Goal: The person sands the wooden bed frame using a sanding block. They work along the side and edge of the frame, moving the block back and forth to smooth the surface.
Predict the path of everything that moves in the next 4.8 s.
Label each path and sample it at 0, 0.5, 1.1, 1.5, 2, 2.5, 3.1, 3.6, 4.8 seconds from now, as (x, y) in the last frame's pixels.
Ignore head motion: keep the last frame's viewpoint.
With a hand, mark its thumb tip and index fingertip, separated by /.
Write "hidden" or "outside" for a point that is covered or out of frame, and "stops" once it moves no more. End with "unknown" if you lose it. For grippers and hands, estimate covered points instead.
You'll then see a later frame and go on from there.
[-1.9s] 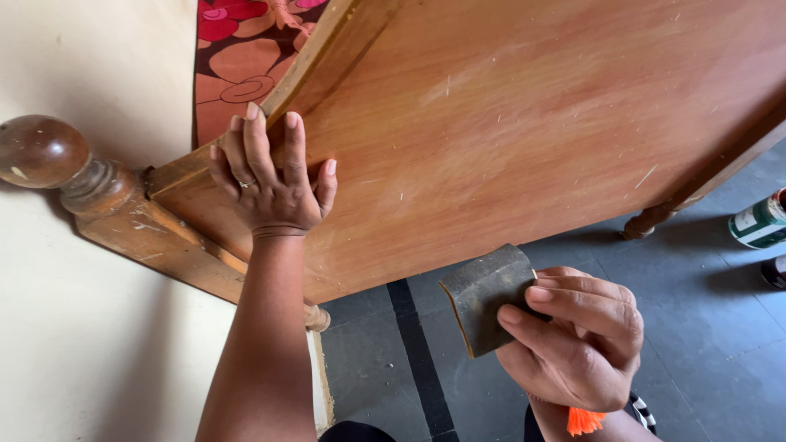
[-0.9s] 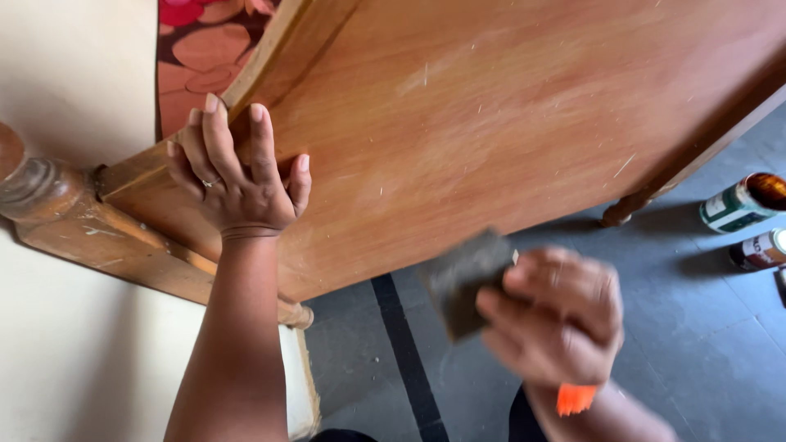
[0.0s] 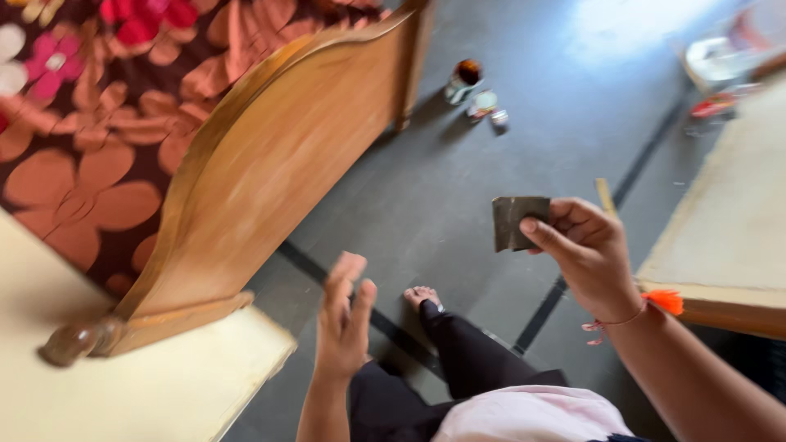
dark folded sandpaper piece: (519, 222) (677, 353) outside (650, 352) (553, 195) (498, 202) (442, 150) (436, 126) (451, 128)
left hand: (371, 283)/(358, 258) (436, 389)/(459, 308) (409, 423)/(406, 325) (419, 333)/(398, 280) (394, 238)/(384, 200) (435, 93)/(435, 78) (429, 66)/(432, 69) (432, 87)/(429, 84) (434, 91)/(431, 77)
right hand: (534, 223)/(536, 212) (710, 366)/(705, 346) outside (679, 360)/(680, 355) (563, 192)/(563, 197) (501, 199)/(505, 203) (443, 148)/(445, 152) (436, 130)/(438, 126) (453, 128)/(454, 121)

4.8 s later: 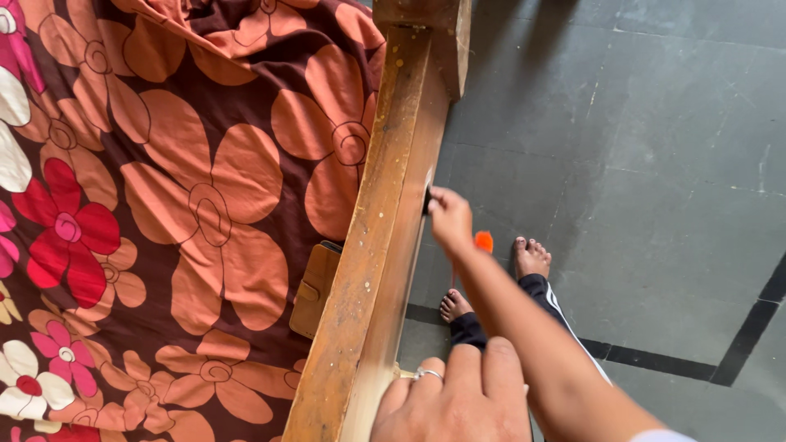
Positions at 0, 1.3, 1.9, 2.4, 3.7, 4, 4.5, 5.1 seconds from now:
dark folded sandpaper piece: (427, 200) (429, 209) (434, 203) (432, 195) (444, 178) (443, 179) (441, 180) (424, 239)
left hand: (507, 391)/(486, 372) (506, 385)/(493, 368) (515, 399)/(491, 375) (534, 420)/(500, 410) (420, 309)/(467, 291) (397, 322)/(456, 301) (410, 326)/(465, 315) (371, 311)/(412, 301)
right hand: (430, 199)/(423, 187) (435, 212)/(431, 196) (439, 212)/(437, 195) (434, 195)/(430, 181) (435, 237)/(431, 223) (442, 210)/(437, 198) (429, 213)/(422, 202) (428, 238)/(426, 222)

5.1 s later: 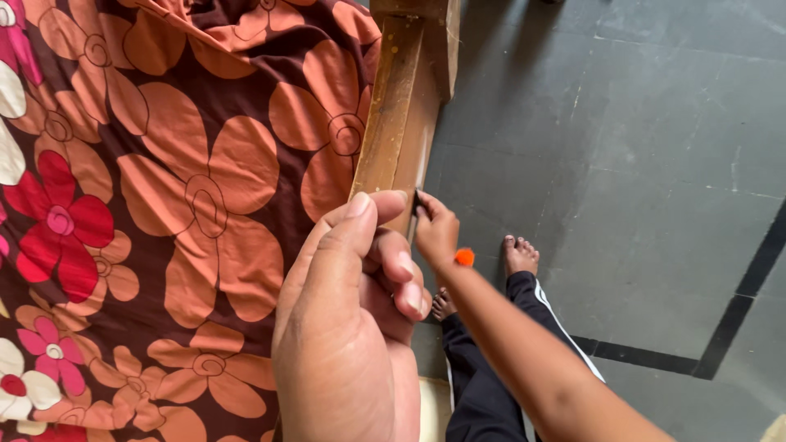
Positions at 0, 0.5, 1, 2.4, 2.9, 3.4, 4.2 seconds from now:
dark folded sandpaper piece: (416, 201) (429, 183) (418, 187) (445, 143) (439, 83) (413, 192) (449, 175)
left hand: (349, 204)/(391, 202) (336, 230)/(381, 222) (343, 226)/(392, 223) (331, 255)/(391, 244) (315, 290)/(375, 278) (306, 302)/(352, 311) (313, 285)/(370, 273)
right hand: (420, 200)/(418, 184) (433, 189)/(431, 175) (426, 194)/(422, 175) (446, 150)/(446, 132) (444, 114)/(448, 87) (421, 225)/(416, 199) (475, 181)/(500, 143)

